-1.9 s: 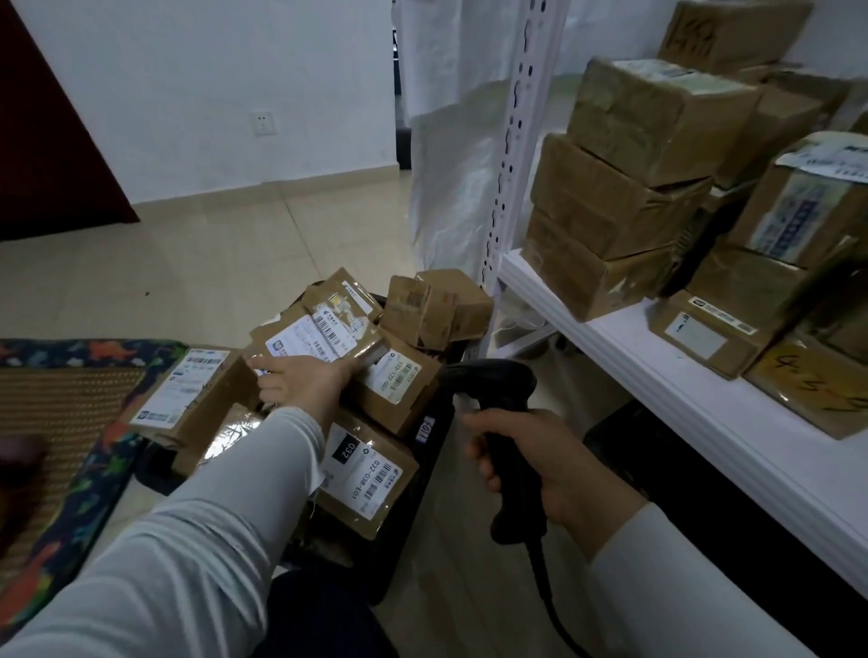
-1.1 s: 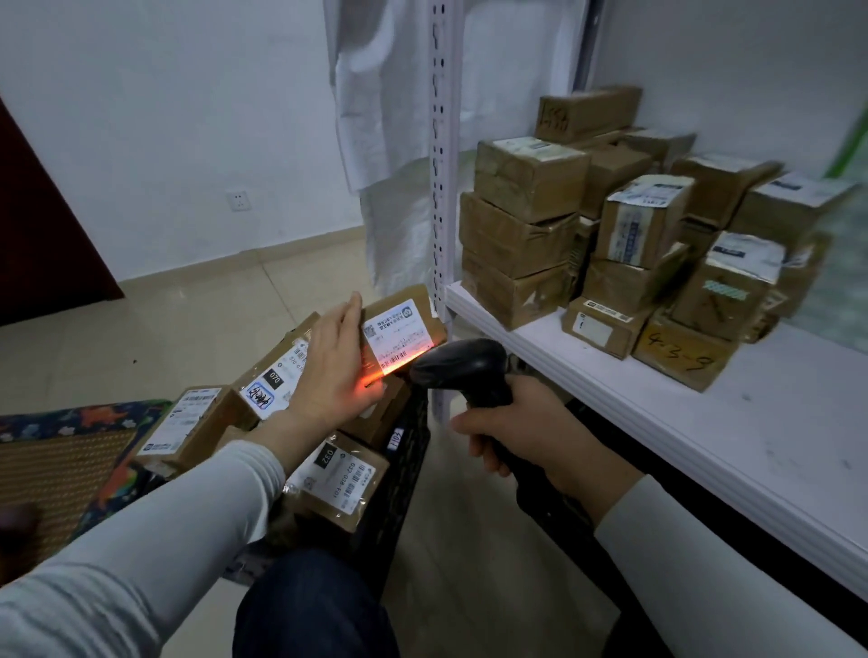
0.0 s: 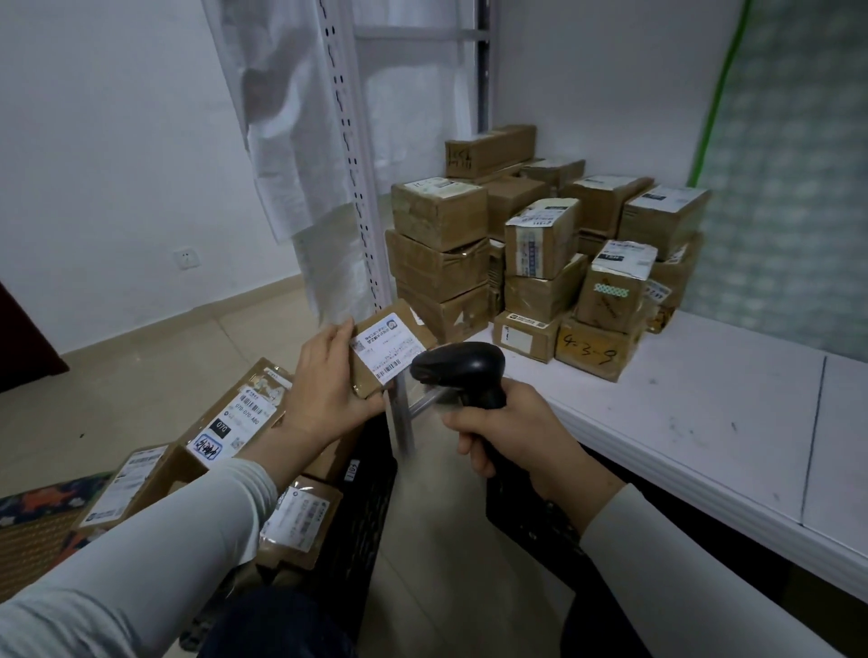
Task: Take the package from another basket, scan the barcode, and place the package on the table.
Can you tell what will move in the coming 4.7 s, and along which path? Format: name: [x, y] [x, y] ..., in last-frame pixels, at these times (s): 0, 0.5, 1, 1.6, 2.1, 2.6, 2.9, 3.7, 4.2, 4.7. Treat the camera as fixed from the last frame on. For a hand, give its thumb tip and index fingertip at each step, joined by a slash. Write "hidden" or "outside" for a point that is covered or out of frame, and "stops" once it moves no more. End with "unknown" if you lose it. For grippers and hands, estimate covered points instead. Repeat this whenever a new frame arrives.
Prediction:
black barcode scanner: [481, 404] [631, 352] [713, 353] [633, 378] [416, 420] [392, 415] [395, 417] [768, 458] [811, 466] [815, 449]
small flat cardboard box with white label: [388, 347] [544, 257] [639, 241] [626, 248] stops
cardboard box with 070 label: [239, 418] [239, 418] [239, 418] [239, 418] [239, 418] [253, 403] [249, 381] [636, 405] [685, 411] [701, 391]
left hand: [383, 396]/[347, 319] [547, 286]/[516, 247] [689, 246]/[616, 213] [548, 331]/[529, 280] [308, 428]/[274, 405] [280, 442]/[229, 373] [288, 402]/[220, 347] [688, 410]/[579, 350] [654, 397]/[646, 422] [647, 424]/[644, 424]
right hand: [447, 416]/[452, 407] [590, 342]/[586, 345] [676, 337]/[682, 334] [594, 367]/[596, 372] [381, 419]/[382, 425] [363, 414]/[366, 417] [366, 416]/[370, 419] [715, 435]/[715, 441] [764, 435]/[769, 440] [761, 423]/[768, 440]

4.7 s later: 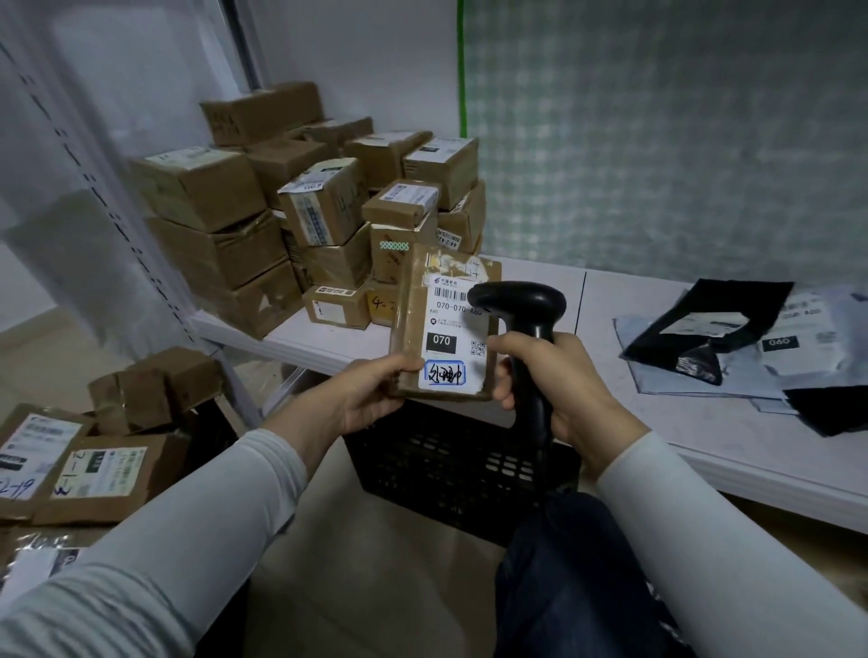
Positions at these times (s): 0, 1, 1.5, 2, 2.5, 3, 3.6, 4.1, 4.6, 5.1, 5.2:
black barcode scanner: [526, 355] [553, 345] [579, 328] [576, 324] [446, 360] [229, 448] [181, 468] [175, 471] [203, 446] [264, 394] [273, 388]
cardboard box with 070 label: [446, 327] [469, 319] [499, 296] [514, 247] [507, 261] stops
cardboard box with 032 label: [41, 567] [41, 567] [41, 567] [41, 567] [41, 567] [41, 567] [73, 571] [57, 574] [85, 441] [134, 367] [144, 362]
left hand: [424, 368]/[426, 368] [450, 331]/[451, 347] [517, 354]/[518, 301] [514, 286]/[536, 245] [377, 381]/[392, 341] [111, 519]/[54, 506] [49, 526]/[30, 529] [96, 528]/[59, 504] [98, 466]/[10, 445] [184, 415]/[90, 391] [191, 411]/[93, 386]
right hand: [489, 344]/[495, 357] [511, 318]/[520, 337] [547, 304]/[553, 317] [550, 302]/[552, 310] [415, 345]/[420, 358] [187, 449]/[194, 461] [139, 474]/[147, 484] [129, 478]/[139, 488] [160, 438]/[161, 451] [222, 367]/[215, 385] [231, 360]/[224, 379]

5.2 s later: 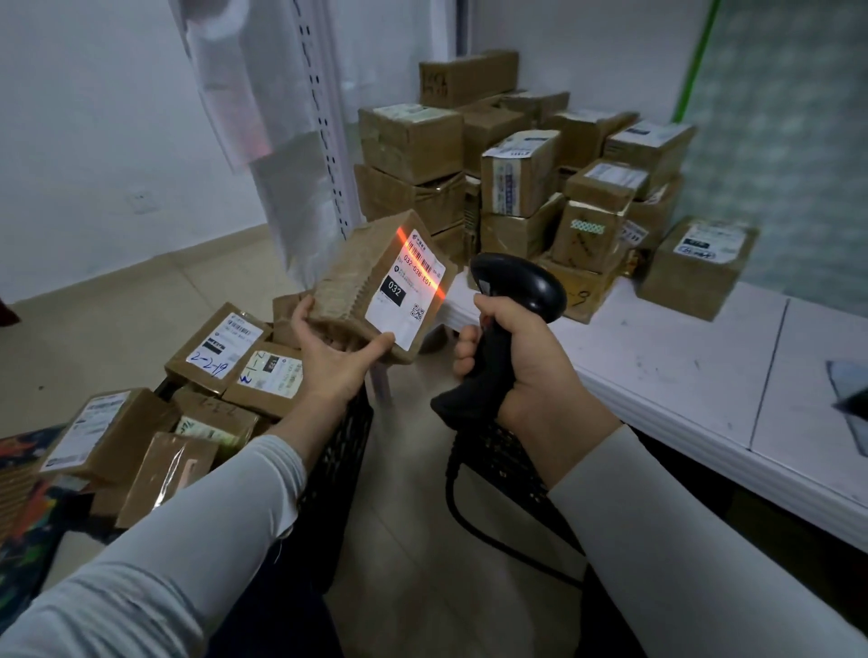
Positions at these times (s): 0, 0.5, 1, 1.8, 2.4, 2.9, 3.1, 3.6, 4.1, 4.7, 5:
black barcode scanner: [499, 336] [520, 326] [665, 303] [817, 330] [600, 348] [356, 394] [334, 397] [355, 396] [589, 385] [761, 400] [742, 397]
cardboard box with 032 label: [387, 286] [400, 282] [559, 265] [744, 204] [735, 211] stops
taped cardboard box with 15H label: [165, 479] [165, 479] [165, 479] [165, 479] [165, 479] [165, 479] [168, 463] [187, 418] [514, 325] [663, 351] [651, 348]
left hand: [388, 341]/[318, 299] [402, 333]/[329, 287] [548, 328]/[490, 269] [762, 181]/[725, 193] [534, 314]/[539, 307] [237, 409]/[185, 404] [230, 471]/[121, 442] [220, 428]/[134, 402] [493, 382]/[476, 296] [625, 375]/[623, 323] [623, 314]/[612, 285]
right hand: [464, 301]/[461, 317] [484, 291]/[481, 307] [635, 261]/[621, 272] [794, 295]/[792, 305] [558, 325]/[561, 338] [316, 396]/[320, 402] [298, 398]/[303, 407] [320, 398]/[325, 403] [560, 373]/[562, 375] [730, 382]/[731, 381] [707, 372]/[701, 374]

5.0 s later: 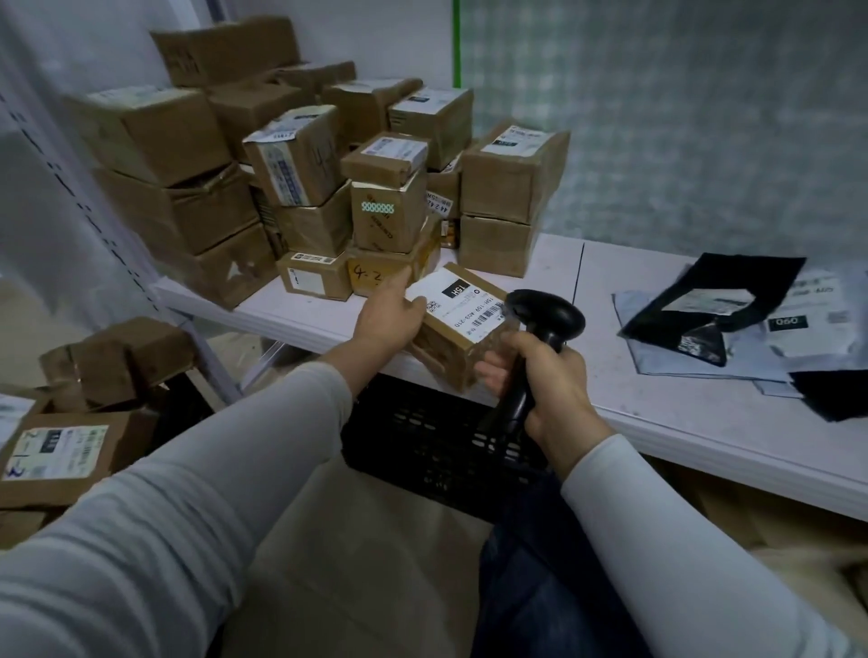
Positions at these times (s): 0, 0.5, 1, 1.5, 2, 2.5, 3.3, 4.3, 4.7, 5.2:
black barcode scanner: [528, 355] [522, 343] [507, 353] [489, 343] [500, 335] [547, 338] [478, 347] outside outside [235, 421]
taped cardboard box with 15H label: [458, 322] [458, 322] [438, 331] [409, 300] [415, 296] [472, 301] [454, 277] stops
cardboard box with 4302 sticker: hidden hidden hidden hidden hidden hidden hidden outside outside [187, 395]
left hand: [425, 294]/[413, 265] [440, 300]/[417, 304] [399, 336]/[403, 339] [373, 341]/[372, 323] [381, 331]/[376, 319] [453, 279]/[455, 297] [422, 334]/[417, 286] outside outside [198, 453]/[87, 403]
right hand: [495, 339]/[493, 341] [492, 318]/[500, 320] [471, 337]/[479, 334] [444, 323]/[451, 340] [454, 317]/[466, 327] [512, 316]/[517, 323] [445, 331]/[449, 336] outside outside [179, 405]/[200, 409]

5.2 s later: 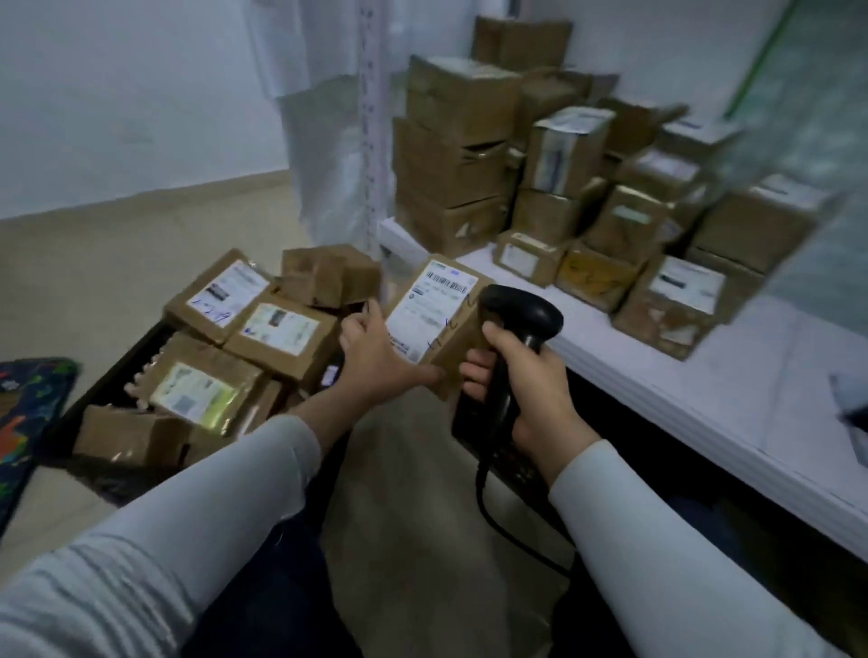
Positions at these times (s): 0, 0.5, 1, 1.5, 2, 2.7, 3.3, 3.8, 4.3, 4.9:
black barcode scanner: [509, 355] [759, 419] [756, 408] [712, 373] [729, 368] [835, 289] [668, 310] [433, 337] [414, 345] [411, 356]
cardboard box with 4302 sticker: [438, 320] [667, 357] [638, 347] [578, 306] [588, 302] [752, 250] [733, 259] stops
cardboard box marked 2-1-3: [283, 336] [283, 336] [283, 336] [283, 336] [283, 336] [283, 336] [283, 336] [283, 336] [290, 335] [305, 352]
left hand: [442, 369]/[370, 298] [698, 385]/[630, 337] [613, 374]/[608, 367] [562, 341]/[542, 314] [578, 333]/[554, 315] [762, 227]/[733, 233] [566, 293]/[554, 278] [315, 344]/[306, 343] [304, 341]/[303, 344] [291, 356]/[288, 361]
right hand: [479, 326]/[477, 335] [735, 380]/[739, 379] [729, 369]/[730, 371] [663, 358]/[677, 380] [685, 349]/[692, 363] [806, 260]/[817, 267] [632, 294]/[641, 298] [398, 329]/[405, 331] [385, 337]/[393, 341] [375, 344]/[382, 350]

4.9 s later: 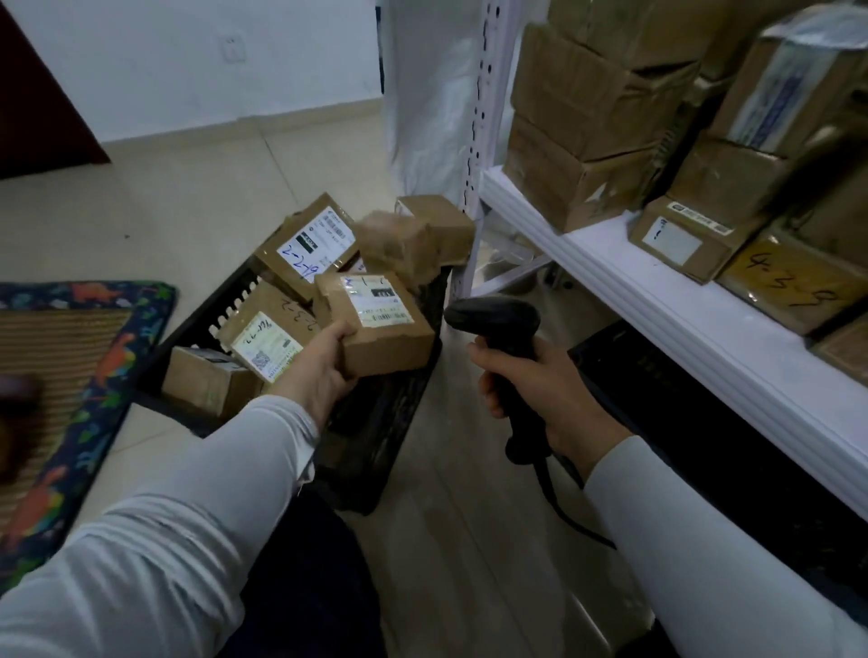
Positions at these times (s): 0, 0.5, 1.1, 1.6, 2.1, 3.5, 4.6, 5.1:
black barcode scanner: [510, 366] [588, 462] [765, 510] [791, 519] outside outside [520, 341] [512, 341]
cardboard box marked 2-1-3: [376, 320] [388, 325] [472, 349] [497, 344] [780, 186] outside hidden hidden
small taped brown box: [396, 246] [396, 246] [396, 246] [396, 246] [396, 246] hidden [354, 286] [372, 289]
left hand: [360, 330]/[358, 333] [370, 244]/[317, 257] [536, 232]/[488, 230] [562, 228]/[515, 221] [744, 44]/[652, 143] outside [370, 310]/[345, 307] [363, 302]/[351, 304]
right hand: [466, 345]/[472, 351] [530, 465]/[547, 461] [715, 540]/[716, 491] [739, 543]/[737, 482] outside outside [471, 312]/[475, 331] [471, 318]/[478, 332]

